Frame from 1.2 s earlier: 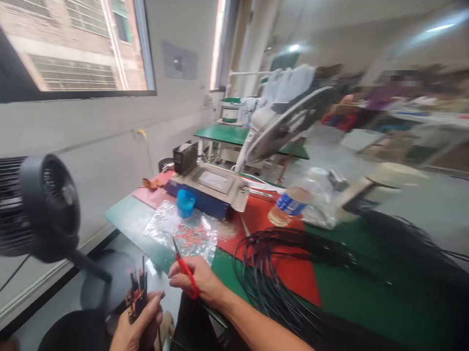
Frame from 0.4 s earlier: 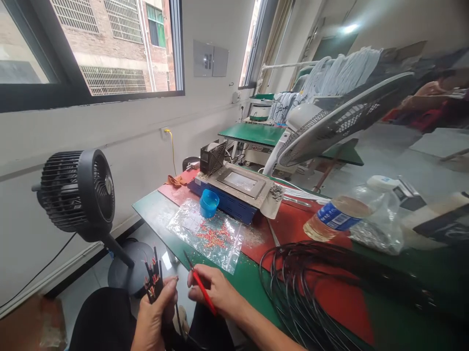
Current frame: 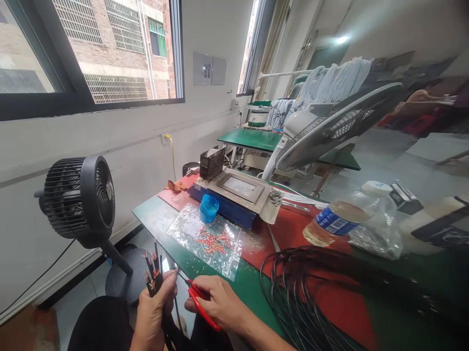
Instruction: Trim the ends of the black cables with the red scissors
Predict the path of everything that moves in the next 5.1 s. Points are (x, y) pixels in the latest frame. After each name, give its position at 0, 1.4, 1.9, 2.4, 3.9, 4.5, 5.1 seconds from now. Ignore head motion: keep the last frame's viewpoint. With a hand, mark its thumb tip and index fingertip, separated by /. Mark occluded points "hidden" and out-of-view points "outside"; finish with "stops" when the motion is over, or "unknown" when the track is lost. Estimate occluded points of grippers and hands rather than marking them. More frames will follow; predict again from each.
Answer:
red-handled scissors: (196, 297) (209, 273) (210, 279) (211, 283) (207, 282) stops
bundle of black cables with stripped ends: (155, 283) (176, 283) (177, 284) (178, 286) (175, 285) stops
left hand: (174, 274)/(174, 273) (194, 281)/(194, 284) (194, 281)/(196, 293) (195, 287)/(196, 301) (190, 282)/(194, 291) (191, 280)/(193, 296) (191, 281)/(192, 298)
right hand: (188, 305)/(207, 302) (198, 276)/(204, 293) (199, 275)/(202, 297) (196, 280)/(203, 301) (196, 277)/(198, 300) stops

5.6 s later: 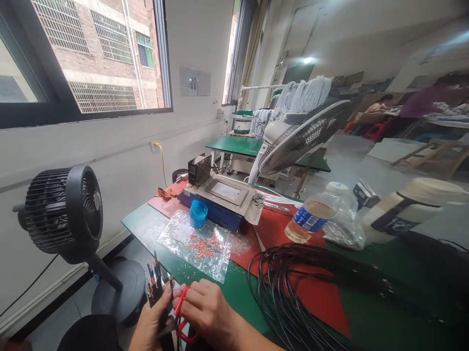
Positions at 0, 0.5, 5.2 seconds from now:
red-handled scissors: (180, 312) (176, 325) (233, 180)
left hand: (174, 284)/(175, 288) (173, 290)/(176, 300) unknown
right hand: (179, 310)/(180, 308) (178, 326)/(179, 321) (229, 181)/(229, 183)

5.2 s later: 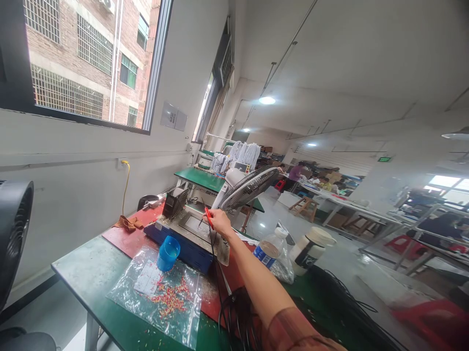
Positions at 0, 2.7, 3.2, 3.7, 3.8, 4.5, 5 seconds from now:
red-handled scissors: (208, 216) hidden outside outside outside outside outside
single black cable: (216, 268) hidden outside outside outside outside hidden

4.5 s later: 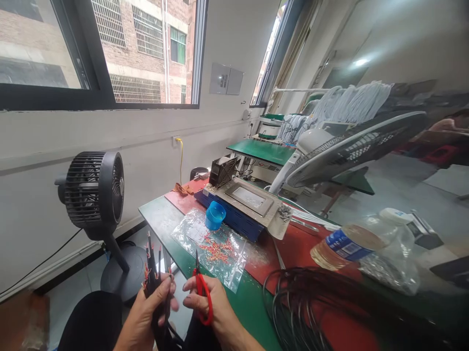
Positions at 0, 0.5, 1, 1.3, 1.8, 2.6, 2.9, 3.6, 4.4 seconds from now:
red-handled scissors: (201, 288) (202, 290) (202, 280) (201, 284) (205, 282) (212, 271) (212, 271) (208, 276) (194, 286)
bundle of black cables with stripped ends: (154, 283) (166, 296) (159, 278) (161, 265) (168, 256) (172, 280) (172, 281) (174, 288) (155, 281)
left hand: (171, 278)/(174, 283) (183, 298)/(180, 306) (178, 271)/(178, 279) (179, 258)/(179, 262) (185, 253)/(185, 257) (191, 278)/(191, 277) (190, 280)/(189, 283) (191, 288)/(189, 287) (171, 276)/(173, 274)
right hand: (183, 301)/(185, 292) (187, 304)/(186, 303) (190, 285)/(195, 286) (189, 285)/(202, 291) (195, 280)/(216, 288) (204, 265)/(203, 284) (199, 273)/(201, 280) (197, 279)/(203, 289) (192, 290)/(198, 284)

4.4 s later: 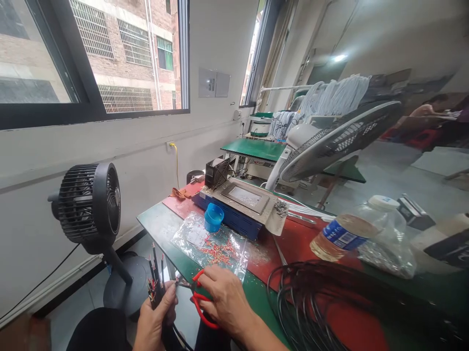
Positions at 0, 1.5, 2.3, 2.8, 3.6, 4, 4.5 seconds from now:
red-handled scissors: (197, 292) (198, 295) (210, 282) (209, 282) (202, 288) (197, 294) (197, 298)
bundle of black cables with stripped ends: (157, 292) (157, 292) (171, 298) (171, 298) (166, 294) (159, 292) (155, 293)
left hand: (173, 285)/(175, 282) (173, 283)/(178, 303) (190, 295)/(190, 291) (191, 295)/(191, 292) (182, 290)/(181, 284) (177, 289)/(178, 285) (174, 289)/(175, 284)
right hand: (195, 297)/(201, 290) (202, 285)/(206, 295) (197, 281)/(197, 289) (196, 286)/(199, 290) (191, 295)/(203, 291) (196, 295)/(202, 291) (198, 288)/(206, 299)

